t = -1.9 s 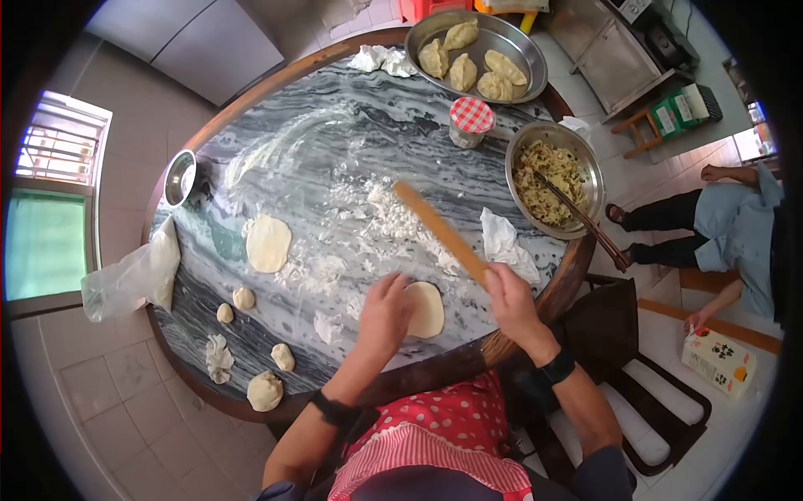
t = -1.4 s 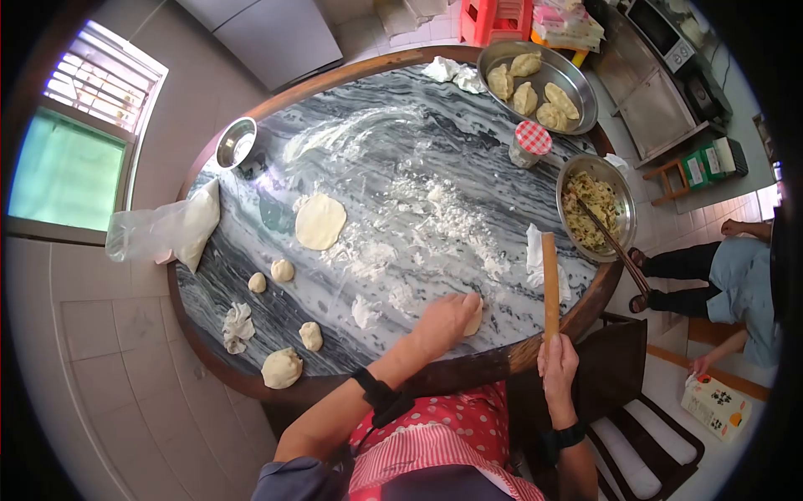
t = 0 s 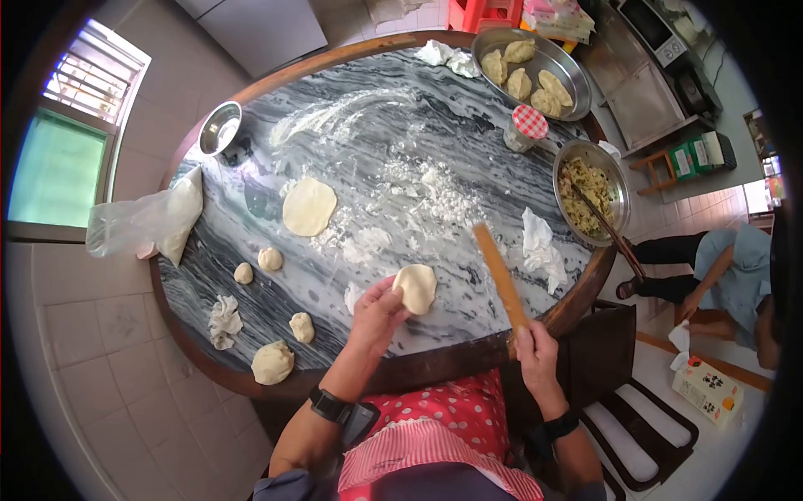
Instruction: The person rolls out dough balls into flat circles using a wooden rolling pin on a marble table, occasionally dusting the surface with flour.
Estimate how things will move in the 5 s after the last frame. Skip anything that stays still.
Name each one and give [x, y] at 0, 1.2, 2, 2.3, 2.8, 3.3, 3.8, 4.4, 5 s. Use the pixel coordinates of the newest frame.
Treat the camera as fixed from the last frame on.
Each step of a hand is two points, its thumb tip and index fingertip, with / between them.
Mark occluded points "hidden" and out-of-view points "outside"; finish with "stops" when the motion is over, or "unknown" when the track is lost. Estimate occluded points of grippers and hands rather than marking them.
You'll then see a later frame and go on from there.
wooden rolling pin: [506, 288] [468, 254] [506, 274] [461, 306] [461, 277] [456, 263] [452, 263] [519, 261] [527, 289]
flat dough circle: [414, 288] [425, 287] [440, 288] [434, 293] [434, 293] [434, 293] [434, 293] [436, 290] [448, 302]
left hand: [397, 290]/[399, 281] [411, 257]/[403, 227] [437, 299]/[429, 288] [397, 310]/[376, 279] [451, 293]/[402, 238] [455, 276]/[401, 218] [390, 265]/[356, 230] [429, 281]/[425, 267] [442, 287]/[439, 284]
right hand: [521, 329]/[519, 323] [482, 291]/[487, 265] [518, 311]/[526, 290] [485, 324]/[481, 302] [467, 266]/[464, 231] [452, 238]/[451, 198] [465, 268]/[463, 230] [525, 295]/[527, 288] [526, 326]/[527, 318]

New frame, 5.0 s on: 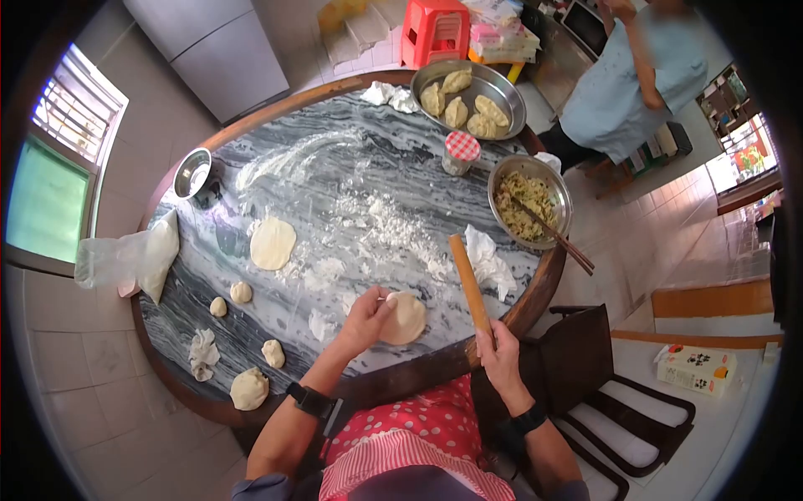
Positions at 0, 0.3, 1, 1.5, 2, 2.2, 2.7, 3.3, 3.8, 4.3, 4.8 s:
wooden rolling pin: [474, 298] [460, 293] [429, 293] [431, 283] [431, 266] [472, 226] [419, 326] [434, 299] [425, 289] [423, 276] [454, 276]
flat dough circle: [401, 318] [412, 310] [413, 303] [413, 303] [418, 298] [417, 298] [408, 313] [408, 313] [408, 313] [397, 301] [377, 291]
left hand: [394, 305]/[391, 302] [391, 314]/[392, 301] [425, 312]/[395, 258] [404, 294]/[376, 255] [398, 303]/[395, 294] [404, 300]/[401, 292] [381, 325]/[366, 297] [433, 290]/[406, 242] [384, 309]/[368, 299] [384, 290]/[381, 286] [405, 337]/[408, 304]
right hand: [477, 332]/[479, 325] [470, 325]/[476, 310] [447, 294]/[452, 261] [450, 304]/[448, 273] [462, 292]/[461, 270] [484, 268]/[489, 251] [447, 345]/[441, 321] [449, 291]/[452, 259] [444, 306]/[446, 273] [447, 299]/[449, 289] [469, 300]/[462, 297]

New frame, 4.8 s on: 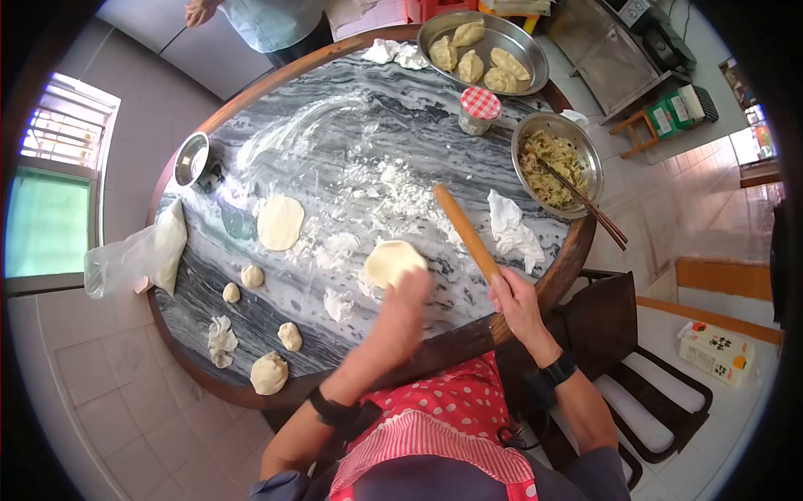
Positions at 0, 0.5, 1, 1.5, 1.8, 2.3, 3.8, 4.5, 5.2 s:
wooden rolling pin: [477, 249] [422, 278] [415, 250] [417, 224] [425, 225] [503, 214] [416, 267] [446, 246] [446, 254]
flat dough circle: [394, 266] [398, 266] [398, 266] [403, 265] [406, 266] [408, 275] [400, 285] stops
left hand: [425, 316]/[427, 281] [414, 336]/[401, 284] [418, 340]/[411, 286] [384, 273]/[373, 248] [396, 254]/[385, 241] [405, 264]/[404, 259] [409, 348]/[393, 306] [403, 345]/[395, 305] [395, 323]/[386, 297]
right hand: [493, 276]/[485, 271] [442, 296]/[440, 271] [423, 258]/[418, 230] [429, 246]/[422, 217] [441, 243]/[438, 220] [506, 237]/[497, 234] [389, 262]/[387, 226] [437, 247]/[444, 217] [433, 264]/[429, 245]

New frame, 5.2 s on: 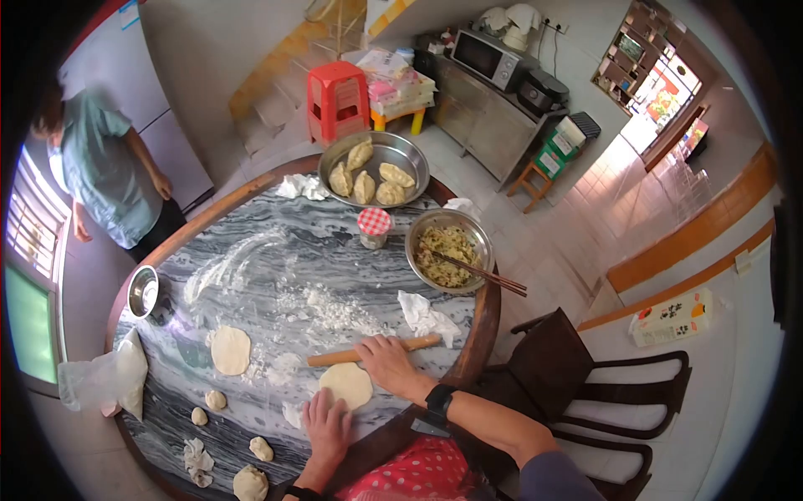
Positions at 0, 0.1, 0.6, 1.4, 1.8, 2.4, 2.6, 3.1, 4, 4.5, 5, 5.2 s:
wooden rolling pin: [374, 352] [376, 355] [414, 364] [366, 384] [352, 367] [341, 355] [337, 350] [357, 351] [365, 397] [364, 368] [368, 373] [365, 357]
flat dough circle: [345, 386] [345, 387] [349, 385] [352, 391] [352, 391] [352, 391] [360, 387] [363, 376] [349, 377] stops
left hand: [349, 419]/[335, 398] [343, 403]/[330, 382] [344, 395]/[331, 387] [342, 423]/[328, 407] [378, 444]/[351, 408] [354, 394]/[342, 378] [354, 395]/[339, 376] [359, 377]/[355, 377] [341, 396]/[321, 372] [341, 344]/[327, 315] [378, 432]/[358, 395] [379, 432]/[359, 391]
right hand: [366, 363]/[358, 349] [374, 365]/[366, 354] [406, 358]/[399, 361] [369, 398]/[354, 385] [330, 363]/[318, 340] [236, 413]/[227, 405] [310, 375]/[302, 356] [367, 362]/[363, 350] [389, 404]/[375, 388] [383, 372]/[377, 347] [333, 374]/[332, 344] [329, 354]/[328, 321]

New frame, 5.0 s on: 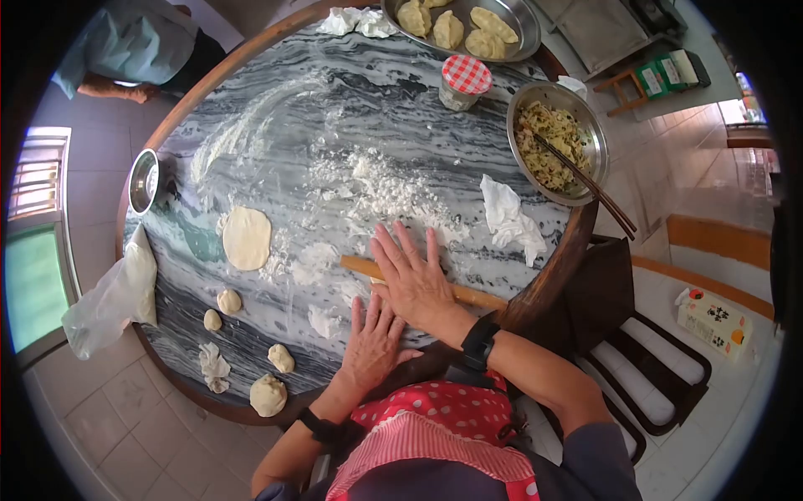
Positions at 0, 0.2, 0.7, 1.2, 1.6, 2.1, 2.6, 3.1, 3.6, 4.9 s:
wooden rolling pin: [424, 284] [423, 264] [418, 253] [439, 223] [467, 212] [424, 285] [414, 293] [408, 259] [423, 235] [405, 311]
flat dough circle: [395, 294] [395, 294] [395, 294] [403, 282] [414, 283] [390, 285] [390, 285] [390, 285] [399, 279] [394, 315]
left hand: [420, 354]/[404, 304] [421, 356]/[407, 302] [418, 361]/[406, 306] [387, 274]/[379, 251] [405, 269]/[401, 260] [365, 317]/[348, 295] [411, 354]/[389, 303] [412, 355]/[390, 301] [381, 282]/[367, 259] [379, 324]/[377, 323]
right hand: [378, 279]/[381, 238] [375, 252]/[381, 207] [374, 242]/[367, 207] [441, 242]/[437, 212] [471, 234]/[477, 208] [427, 294]/[417, 270] [373, 302]/[362, 267] [368, 245]/[354, 210] [422, 252]/[419, 222] [419, 314]/[399, 295]

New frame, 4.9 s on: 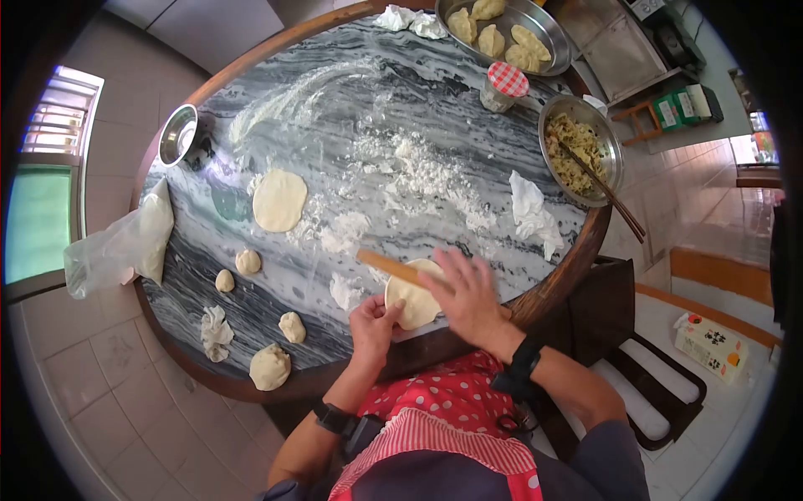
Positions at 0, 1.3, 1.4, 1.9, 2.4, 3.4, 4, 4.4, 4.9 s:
wooden rolling pin: [433, 284] [462, 252] [447, 262] [436, 261] [437, 231] [470, 201] [463, 200] [423, 255] [418, 234]
flat dough circle: [415, 294] [413, 255] [413, 255] [413, 255] [413, 255] [423, 245] [405, 258] stops
left hand: [401, 299]/[398, 299] [415, 320]/[412, 307] [409, 307]/[403, 282] [424, 331]/[419, 279] [424, 333]/[421, 277] [413, 250]/[413, 240] [420, 327]/[406, 278] [421, 337]/[402, 281] [423, 338]/[405, 279]
right hand: [443, 292]/[428, 269] [476, 271]/[480, 249] [456, 279]/[459, 256] [397, 256]/[395, 220] [409, 221]/[406, 183] [448, 257]/[432, 239] [474, 223]/[473, 194] [447, 269]/[424, 245] [387, 235]/[376, 209]

